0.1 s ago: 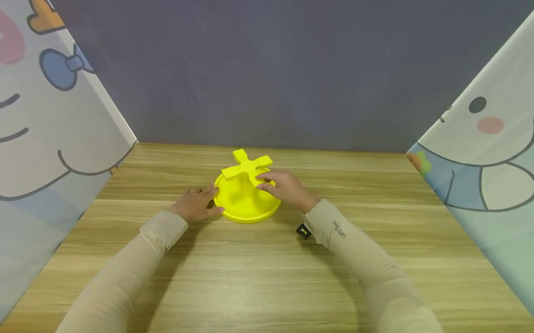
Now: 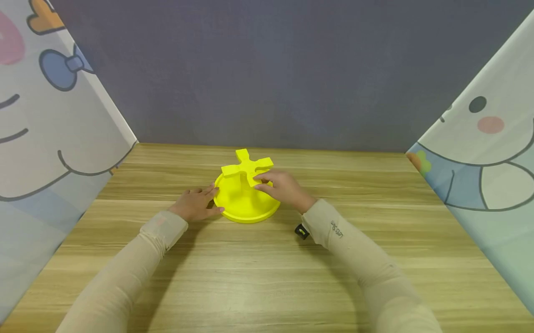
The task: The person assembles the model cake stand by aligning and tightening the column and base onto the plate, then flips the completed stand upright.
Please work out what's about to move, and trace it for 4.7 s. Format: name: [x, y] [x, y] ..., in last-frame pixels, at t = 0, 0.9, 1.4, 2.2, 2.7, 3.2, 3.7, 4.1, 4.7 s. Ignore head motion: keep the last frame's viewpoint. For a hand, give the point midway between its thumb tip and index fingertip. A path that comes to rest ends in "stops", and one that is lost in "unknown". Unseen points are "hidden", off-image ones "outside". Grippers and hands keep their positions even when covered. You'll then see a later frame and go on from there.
right hand: [252, 186] [259, 180] [248, 187] [261, 180] [254, 187] [249, 177] [256, 168] stops

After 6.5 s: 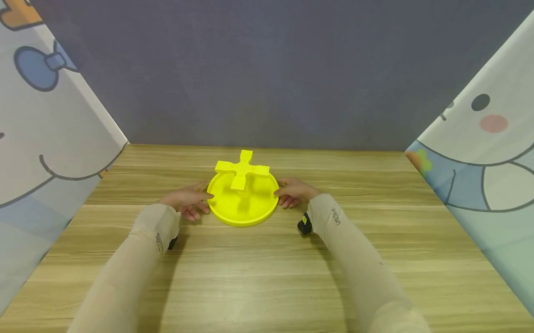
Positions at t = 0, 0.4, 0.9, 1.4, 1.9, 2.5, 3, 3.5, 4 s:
yellow cross-shaped base with column: [243, 168] [243, 169] [243, 169] [241, 161] [233, 161] [233, 158] [236, 148] [238, 144] hidden
round yellow plate: [243, 198] [243, 198] [243, 198] [242, 195] [238, 198] [238, 199] [239, 189] [240, 180] hidden
left hand: [203, 189] [211, 194] [208, 197] [205, 196] [199, 199] [198, 202] [193, 191] [201, 182] unknown

